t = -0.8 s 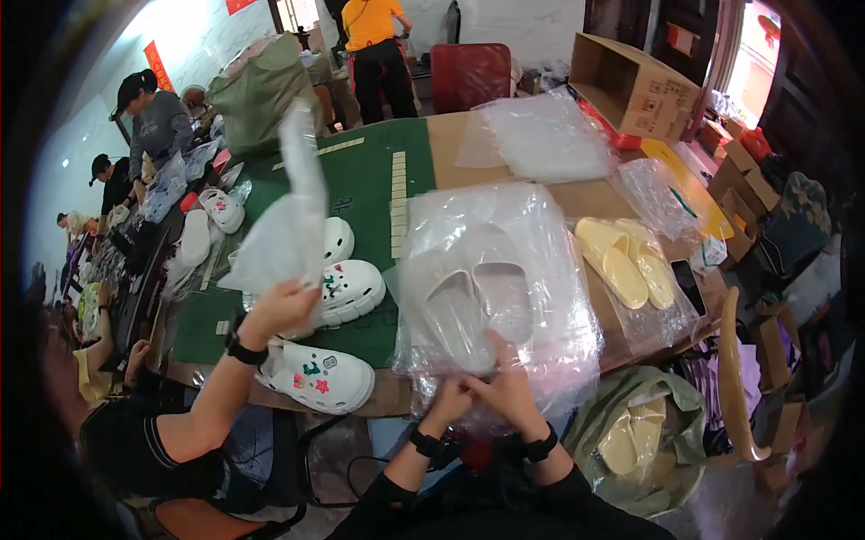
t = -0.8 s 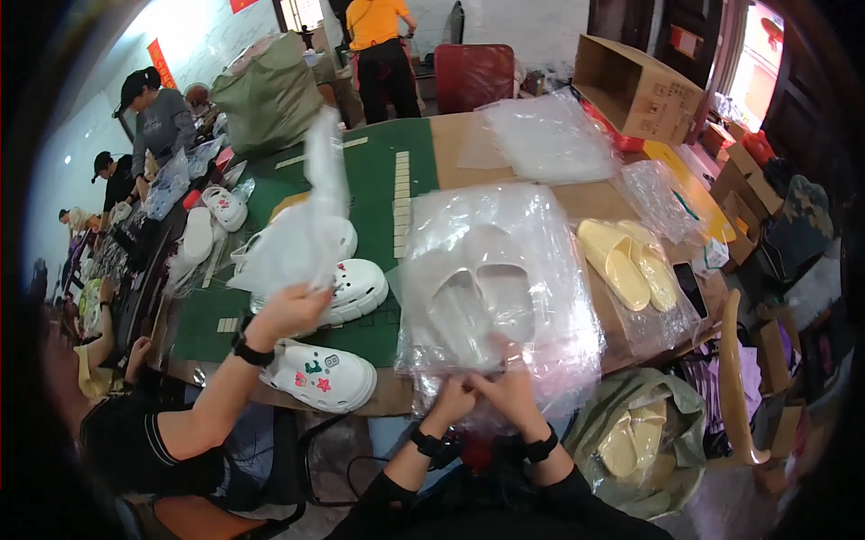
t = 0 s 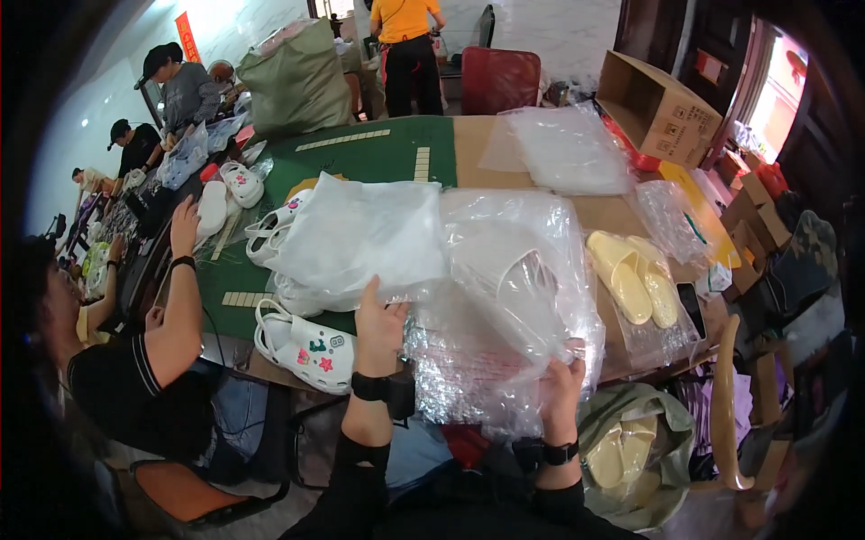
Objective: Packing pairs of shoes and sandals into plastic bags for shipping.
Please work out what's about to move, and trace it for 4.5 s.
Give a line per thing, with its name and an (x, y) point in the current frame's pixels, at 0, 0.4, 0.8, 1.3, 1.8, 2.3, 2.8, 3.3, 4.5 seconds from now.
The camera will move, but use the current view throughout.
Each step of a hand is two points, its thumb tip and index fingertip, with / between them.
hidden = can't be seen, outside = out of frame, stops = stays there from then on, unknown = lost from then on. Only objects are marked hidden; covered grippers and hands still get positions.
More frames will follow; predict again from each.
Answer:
pair of gray slippers in a clear plastic bag: (511, 290) (613, 291) (661, 270) (651, 278) (651, 277) (656, 280) (680, 282) (648, 283) (669, 272)
frosted white plastic bag: (365, 240) (399, 239) (483, 267) (491, 276) (499, 278) (497, 278) (438, 161) (363, 178) (387, 159)
left hand: (371, 281)/(378, 277) (435, 285)/(417, 258) (486, 344)/(474, 321) (508, 355)/(516, 354) (546, 378)/(561, 393) (464, 346)/(466, 320) (374, 195)/(385, 179) (425, 221)/(406, 195) (394, 145)/(397, 159)
right hand: (549, 361)/(563, 339) (622, 385)/(634, 363) (615, 392)/(648, 381) (643, 397)/(671, 375) (639, 393)/(669, 373) (643, 394)/(675, 375) (665, 392)/(689, 373) (646, 387)/(676, 371) (667, 381)/(695, 365)

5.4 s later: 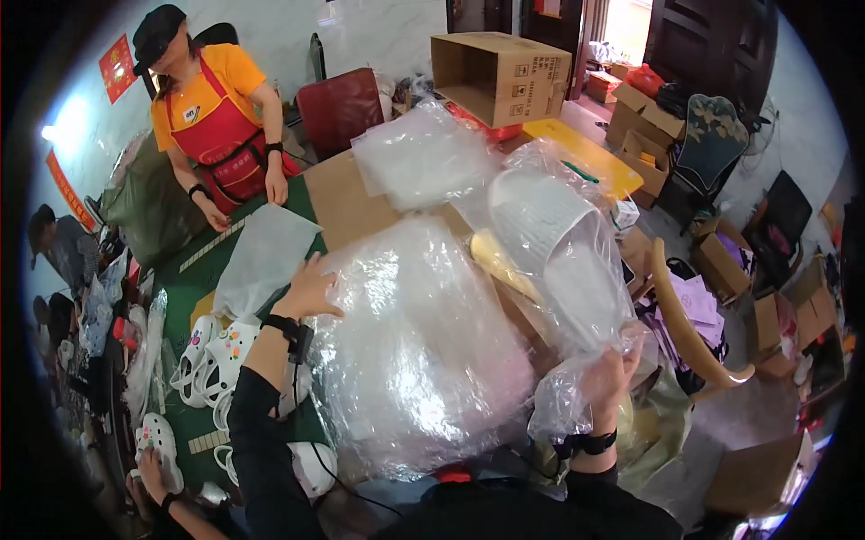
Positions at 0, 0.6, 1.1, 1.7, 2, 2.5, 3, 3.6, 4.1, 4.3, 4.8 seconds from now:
pair of gray slippers in a clear plastic bag: (557, 256) (549, 267) (605, 244) (587, 254) (558, 256) (455, 297) (416, 325) (418, 339) stops
clear glossy plastic bag: (416, 344) (423, 348) (330, 184) (418, 338) (412, 341) (422, 352) stops
white clog with colorful charms: (291, 467) (291, 467) (291, 467) (291, 467) (291, 467) (291, 467) (291, 467) (276, 473) (253, 427) (248, 404) (241, 373)
white clog with colorful charms: (281, 389) (281, 389) (281, 389) (281, 389) (281, 389) (281, 389) (281, 389) (281, 389) (255, 373) (251, 355) (247, 324)
left hand: (339, 315)/(332, 282) (374, 332)/(368, 305) (200, 222)/(189, 206) (451, 415)/(454, 401) (439, 401)/(437, 382) (448, 439)/(440, 412) (412, 402)/(378, 380) (344, 468)/(296, 451) (310, 419)/(272, 396) (300, 396)/(265, 373) (299, 370)/(259, 346)
right hand: (599, 350)/(628, 316) (596, 350)/(621, 325) (633, 354)/(655, 329) (621, 366)/(642, 340) (603, 369)/(622, 343) (484, 377)/(508, 351) (451, 402)/(466, 363) (445, 425)/(452, 376) (457, 424)/(463, 379) (459, 424)/(464, 380) (443, 429)/(447, 383)

